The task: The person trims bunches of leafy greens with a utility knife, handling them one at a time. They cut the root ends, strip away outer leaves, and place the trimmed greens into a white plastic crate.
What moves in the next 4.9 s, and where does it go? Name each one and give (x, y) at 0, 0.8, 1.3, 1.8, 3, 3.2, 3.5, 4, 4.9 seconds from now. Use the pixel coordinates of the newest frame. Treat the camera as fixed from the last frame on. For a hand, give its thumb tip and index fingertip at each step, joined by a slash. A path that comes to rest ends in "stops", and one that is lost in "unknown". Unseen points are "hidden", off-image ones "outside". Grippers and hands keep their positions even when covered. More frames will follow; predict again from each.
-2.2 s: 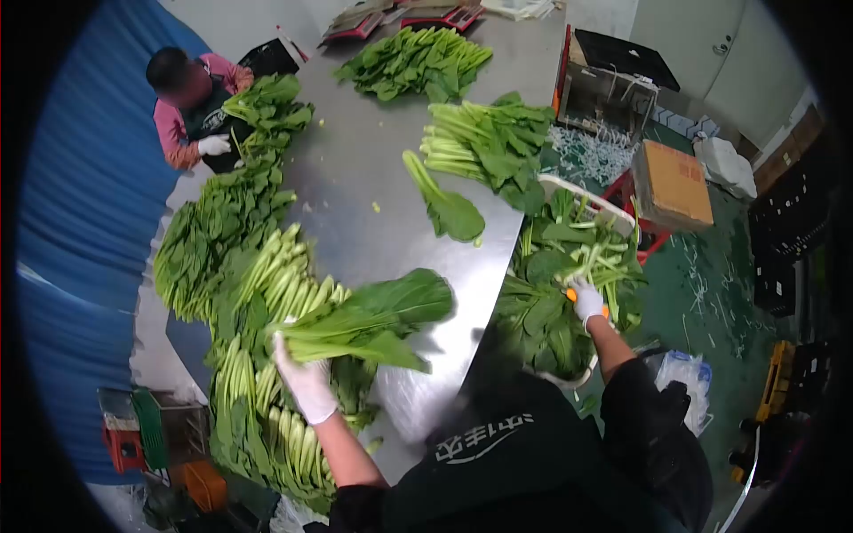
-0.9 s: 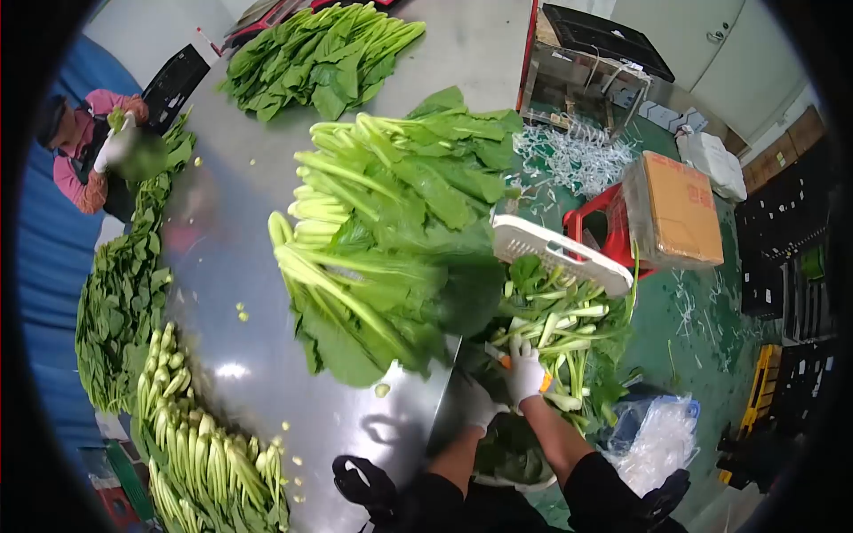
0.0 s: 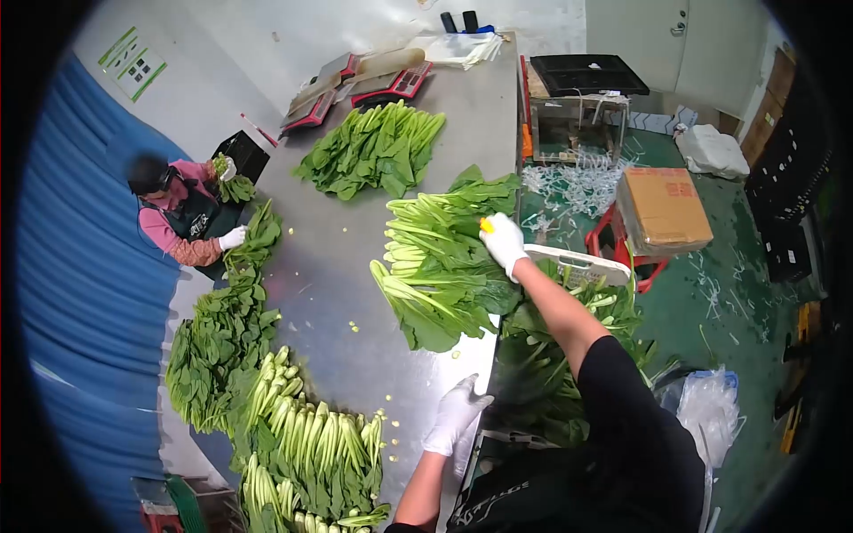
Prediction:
orange utility knife: (486, 225) (507, 367) (650, 306) (631, 343) (418, 442) stops
thin leafy stalk: hidden (436, 352) (420, 381) hidden hidden hidden hidden hidden hidden
torn green leaf piece: hidden (464, 371) (621, 287) hidden hidden hidden hidden hidden hidden
left hand: (492, 397)/(474, 375) (406, 322)/(419, 312) (423, 348)/(429, 344) (439, 346)/(437, 338) outside outside outside outside (417, 532)/(408, 524)
right hand: (478, 235)/(484, 225) (477, 379)/(471, 363) (645, 293)/(638, 279) (622, 350)/(629, 337) outside unknown

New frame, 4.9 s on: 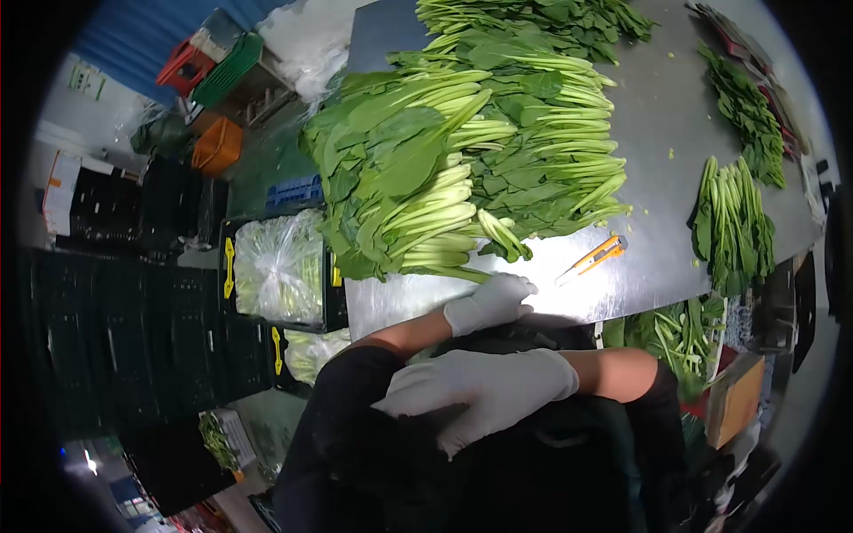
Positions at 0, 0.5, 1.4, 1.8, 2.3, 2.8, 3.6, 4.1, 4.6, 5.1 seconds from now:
orange utility knife: (596, 256) (596, 256) (592, 266) (585, 274) (593, 271) (601, 233) (589, 271) (624, 271) (578, 267) (659, 312)
bunch of leafy greens: hidden hidden hidden (430, 152) (457, 148) (515, 250) (572, 254) (503, 231) (425, 180) (466, 169)
single long-stemmed leaf: hidden hidden hidden hidden hidden hidden hidden (572, 271) (531, 287) (638, 306)
left hand: (526, 311)/(532, 295) (554, 312)/(562, 297) (454, 205)/(453, 198) (486, 159)/(495, 138) (529, 150)/(526, 132) (572, 250)/(573, 229) (585, 251)/(583, 242) (442, 149)/(464, 141) (417, 121)/(425, 124) (503, 136)/(502, 121)
right hand: (441, 465)/(390, 427) (569, 331)/(558, 293) (600, 264)/(606, 258) (590, 277)/(591, 263) (595, 264)/(598, 256) (594, 235)/(594, 236) (601, 267)/(602, 255) (624, 269)/(627, 265) (572, 269)/(573, 251) (659, 311)/(664, 303)

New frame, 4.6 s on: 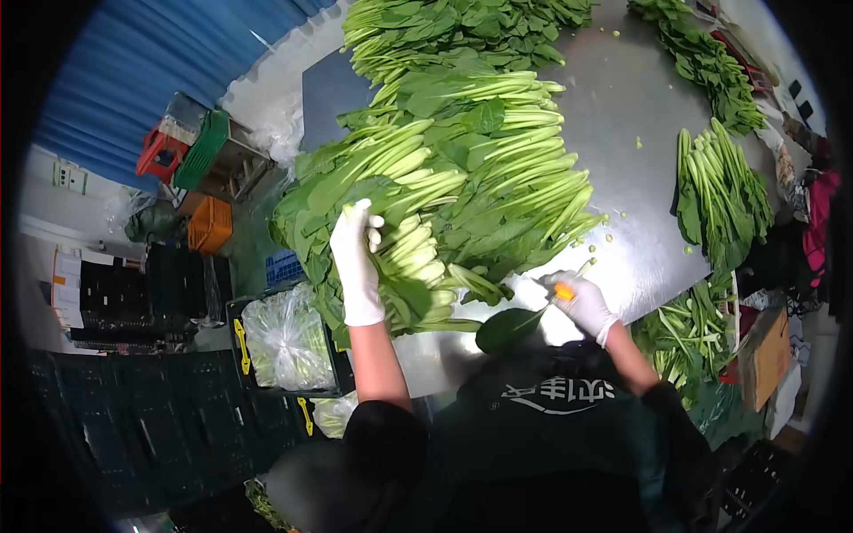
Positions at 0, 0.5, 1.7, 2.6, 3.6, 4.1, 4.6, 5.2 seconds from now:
orange utility knife: (562, 290) (660, 306) (592, 273) (618, 311) (596, 305) (590, 285) (597, 280) (590, 253)
bunch of leafy greens: (380, 260) (424, 229) (524, 304) (423, 325) (303, 289) (522, 281) (551, 297) (533, 293)
single long-stemmed leaf: (517, 324) (636, 310) hidden hidden hidden hidden hidden hidden
left hand: (357, 207)/(369, 204) (454, 186)/(448, 171) (544, 277)/(552, 271) (495, 308)/(494, 289) (291, 253)/(263, 246) (544, 284)/(539, 264) (566, 295)/(563, 275) (556, 271)/(551, 249)
right hand: (551, 301)/(549, 282) (656, 312)/(660, 302) (570, 284)/(562, 268) (605, 319)/(609, 303) (586, 312)/(592, 296) (586, 291)/(589, 268) (599, 292)/(602, 289) (565, 257)/(564, 247)

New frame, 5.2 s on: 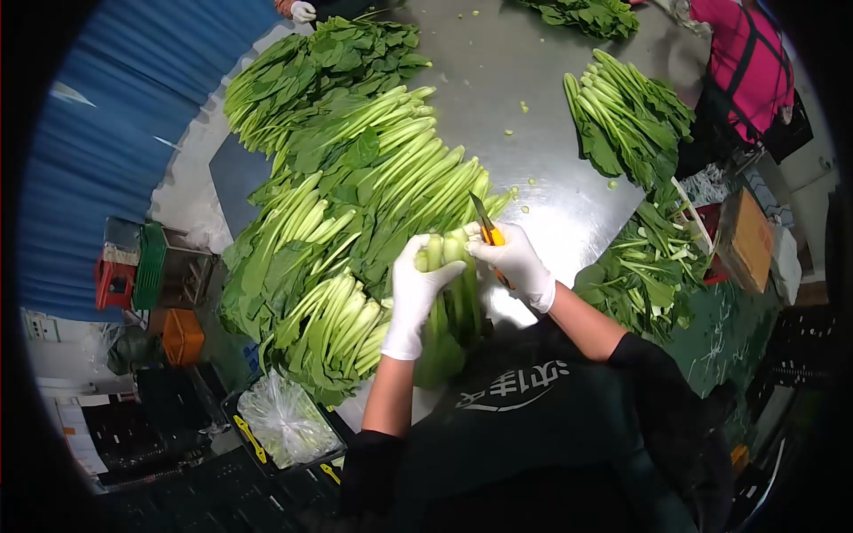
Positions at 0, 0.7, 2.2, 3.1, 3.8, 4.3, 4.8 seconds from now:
orange utility knife: (492, 236) (601, 229) (479, 147) (527, 210) (510, 257) (518, 244) (476, 232)
bunch of leafy greens: (450, 296) (400, 277) (372, 345) (486, 258) (452, 299) (417, 301) (443, 277)
left hand: (463, 267)/(450, 249) (331, 238)/(332, 218) (346, 320)/(325, 304) (500, 248)/(487, 231) (471, 278)/(458, 266) (422, 275)/(406, 255) (453, 271)/(437, 257)
right hand: (468, 250)/(466, 241) (582, 239)/(584, 220) (471, 160)/(473, 145) (505, 226)/(503, 217) (509, 264)/(498, 240) (517, 256)/(524, 250) (460, 244)/(455, 235)

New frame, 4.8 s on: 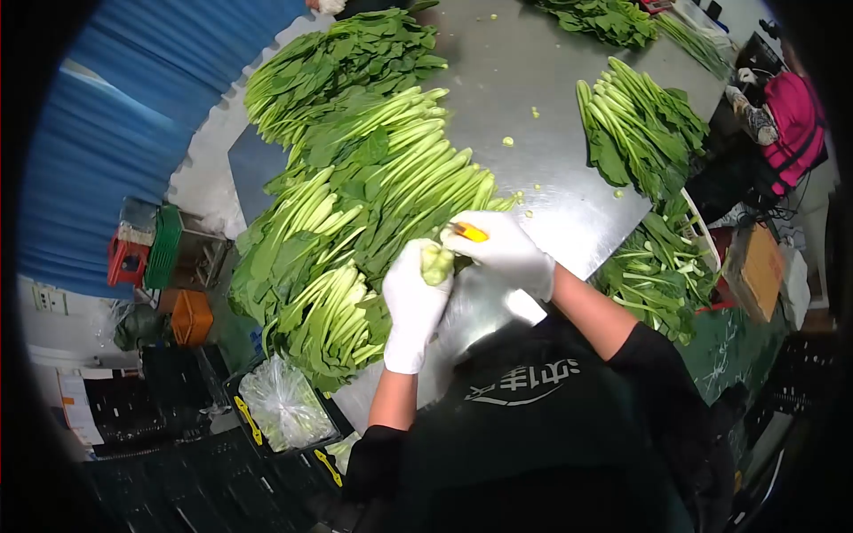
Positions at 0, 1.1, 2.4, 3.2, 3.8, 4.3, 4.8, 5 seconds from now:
orange utility knife: (468, 232) (489, 229) (540, 183) (568, 265) (637, 295) (687, 290) (558, 248) (548, 243)
bunch of leafy greens: (436, 273) (407, 284) (445, 222) hidden hidden hidden hidden hidden
slender dark leaf stalk: hidden hidden (539, 261) (577, 301) (608, 312) hidden hidden hidden
small bunch of greens: hidden hidden (474, 197) (410, 238) (481, 233) hidden hidden hidden
left hand: (446, 268)/(430, 254) (337, 254)/(333, 231) (484, 193)/(476, 191) (356, 219)/(368, 205) (501, 234)/(497, 226) (524, 232)/(517, 204) (476, 253)/(480, 238) (490, 276)/(485, 250)
right hand: (451, 242)/(448, 234) (469, 261)/(462, 212) (533, 190)/(533, 182) (572, 269)/(570, 265) (629, 296)/(634, 288) (674, 289)/(692, 282) (543, 244)/(541, 237) (532, 241)/(532, 237)

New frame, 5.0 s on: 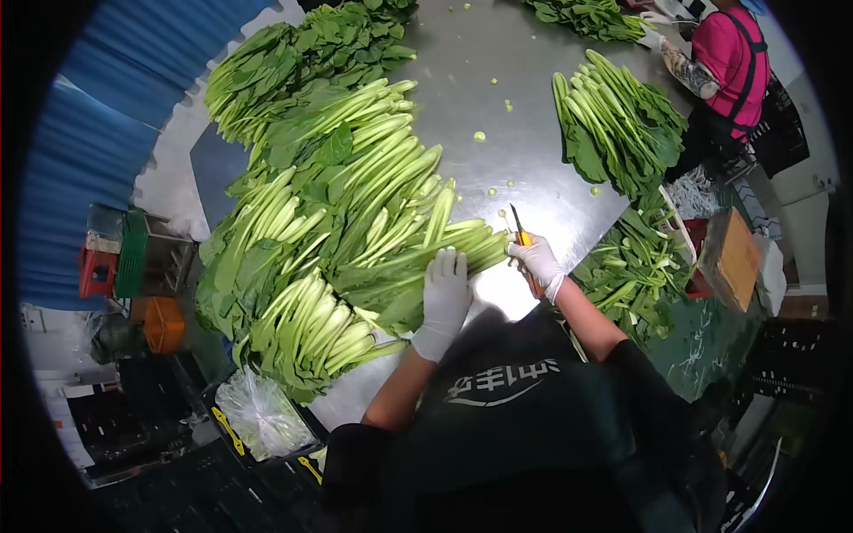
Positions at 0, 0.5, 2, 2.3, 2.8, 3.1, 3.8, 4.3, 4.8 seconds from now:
orange utility knife: (524, 244) (515, 222) (531, 247) (489, 224) (504, 225) (508, 243) (505, 233) (518, 240) (501, 248)
long-stemmed bunch of greens: (426, 264) (422, 260) (429, 254) (424, 257) (418, 264) (448, 249) (325, 353) (460, 252) (447, 253)
left hand: (463, 280)/(458, 254) (442, 323)/(441, 309) (470, 273)/(466, 266) (421, 291)/(408, 285) (459, 261)/(449, 241) (468, 247)/(454, 229) (340, 327)/(310, 311) (466, 260)/(456, 234) (464, 257)/(454, 237)
right hand: (507, 243)/(506, 238) (492, 213)/(497, 220) (518, 253)/(521, 249) (491, 236)/(492, 220) (485, 248)/(483, 227) (502, 248)/(503, 227) (508, 251)/(503, 231) (493, 256)/(484, 235) (507, 252)/(503, 237)

